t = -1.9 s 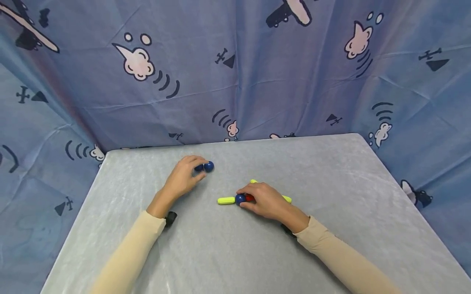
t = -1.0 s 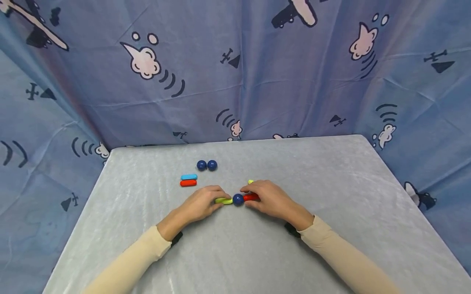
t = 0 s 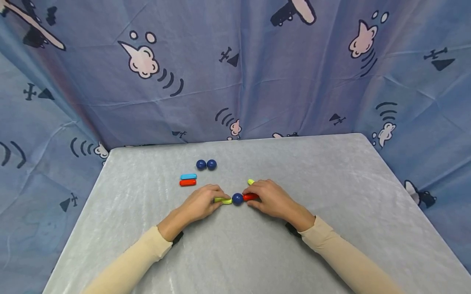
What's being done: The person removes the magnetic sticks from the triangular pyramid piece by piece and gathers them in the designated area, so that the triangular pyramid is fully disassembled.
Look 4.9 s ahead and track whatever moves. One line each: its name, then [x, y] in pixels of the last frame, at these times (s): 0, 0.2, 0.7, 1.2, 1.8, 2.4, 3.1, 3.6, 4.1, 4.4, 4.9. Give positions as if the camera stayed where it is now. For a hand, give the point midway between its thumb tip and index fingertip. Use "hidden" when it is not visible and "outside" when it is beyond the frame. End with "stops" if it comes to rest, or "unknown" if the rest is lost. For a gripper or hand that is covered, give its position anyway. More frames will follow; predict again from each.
yellow magnetic stick: [223, 201] [222, 201] [221, 201] [221, 201] [211, 198] [188, 191] stops
dark blue magnetic ball: [238, 198] [238, 198] [238, 198] [238, 198] [238, 198] [238, 198] [238, 198] [237, 199] [233, 200] [226, 201] [220, 203]
red magnetic stick: [251, 197] [251, 196] [252, 196] [252, 196] [252, 196] [252, 196] [252, 196] [252, 196] [248, 197] [241, 200] [234, 200]
green magnetic ball: hidden hidden [264, 193] [265, 194] [265, 193] [265, 194] [265, 195] [265, 194] [262, 195] [255, 197] [248, 198]
yellow magnetic stick: [252, 182] [252, 182] [252, 182] [252, 182] [252, 182] [252, 182] [252, 182] [255, 184] [251, 186] [245, 188] [238, 188]
left hand: [235, 201] [234, 201] [229, 202] [228, 202] [218, 200] [194, 193] [191, 190] [191, 189] [201, 191] [224, 199] [231, 203]
right hand: [253, 200] [253, 199] [260, 195] [270, 195] [270, 194] [270, 195] [269, 195] [270, 194] [266, 196] [259, 198] [252, 198]

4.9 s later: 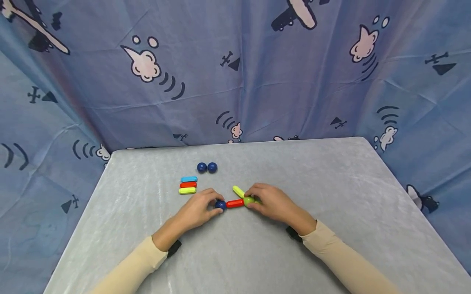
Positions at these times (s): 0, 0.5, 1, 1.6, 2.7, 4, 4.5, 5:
dark blue magnetic ball: [221, 206] [221, 206] [221, 205] [220, 205] [220, 205] [218, 168] [222, 163] [222, 167]
left hand: [231, 206] [231, 206] [231, 206] [231, 205] [231, 205] [227, 168] [231, 164] [231, 167]
right hand: [253, 202] [242, 203] [241, 205] [242, 204] [253, 203] stops

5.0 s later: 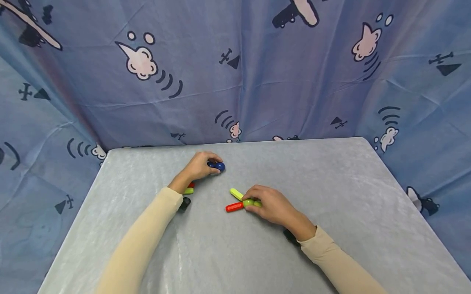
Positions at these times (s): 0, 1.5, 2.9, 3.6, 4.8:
red magnetic stick: [234, 207] [229, 207] [229, 207] [228, 209] [224, 210]
left hand: [230, 167] [237, 210] [237, 209] [235, 211] [230, 211]

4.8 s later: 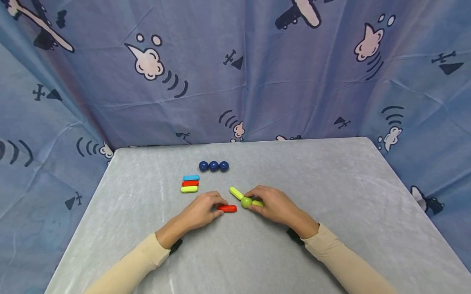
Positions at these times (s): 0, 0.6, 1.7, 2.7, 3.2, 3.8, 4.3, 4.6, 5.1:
red magnetic stick: [228, 208] [205, 202] [188, 197] stops
yellow magnetic stick: [236, 194] [236, 193] [235, 194] [235, 195] [234, 195] [231, 202] [231, 206] stops
left hand: [234, 209] [212, 203] [193, 197] [193, 195] [192, 195] [193, 194] [221, 202] [238, 207] [241, 207]

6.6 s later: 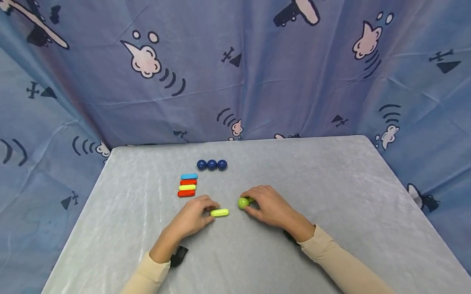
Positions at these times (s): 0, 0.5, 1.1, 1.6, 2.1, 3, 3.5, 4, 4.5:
yellow magnetic stick: [219, 212] [217, 213] [192, 200] [185, 199] stops
yellow magnetic stick: [252, 199] [251, 199] [251, 199] [251, 200] [250, 192] [233, 199] [232, 202] [232, 203] [226, 206]
left hand: [226, 214] [222, 213] [197, 201] [188, 200] [189, 200] [189, 200] [188, 199] [194, 194] [230, 207]

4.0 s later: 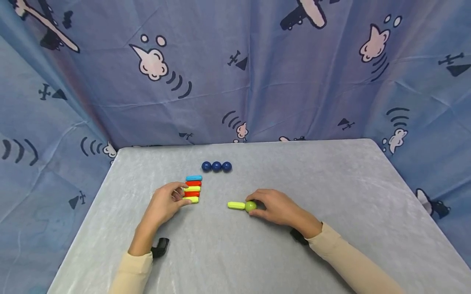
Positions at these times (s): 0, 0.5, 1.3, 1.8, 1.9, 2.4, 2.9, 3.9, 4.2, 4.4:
yellow magnetic stick: [236, 205] [230, 208] [230, 209] [224, 211] [224, 211] [224, 211] [207, 206] [188, 209] stops
left hand: [199, 195] [234, 209] [240, 210] [234, 212] [232, 212] [229, 213] [213, 208] [193, 209] stops

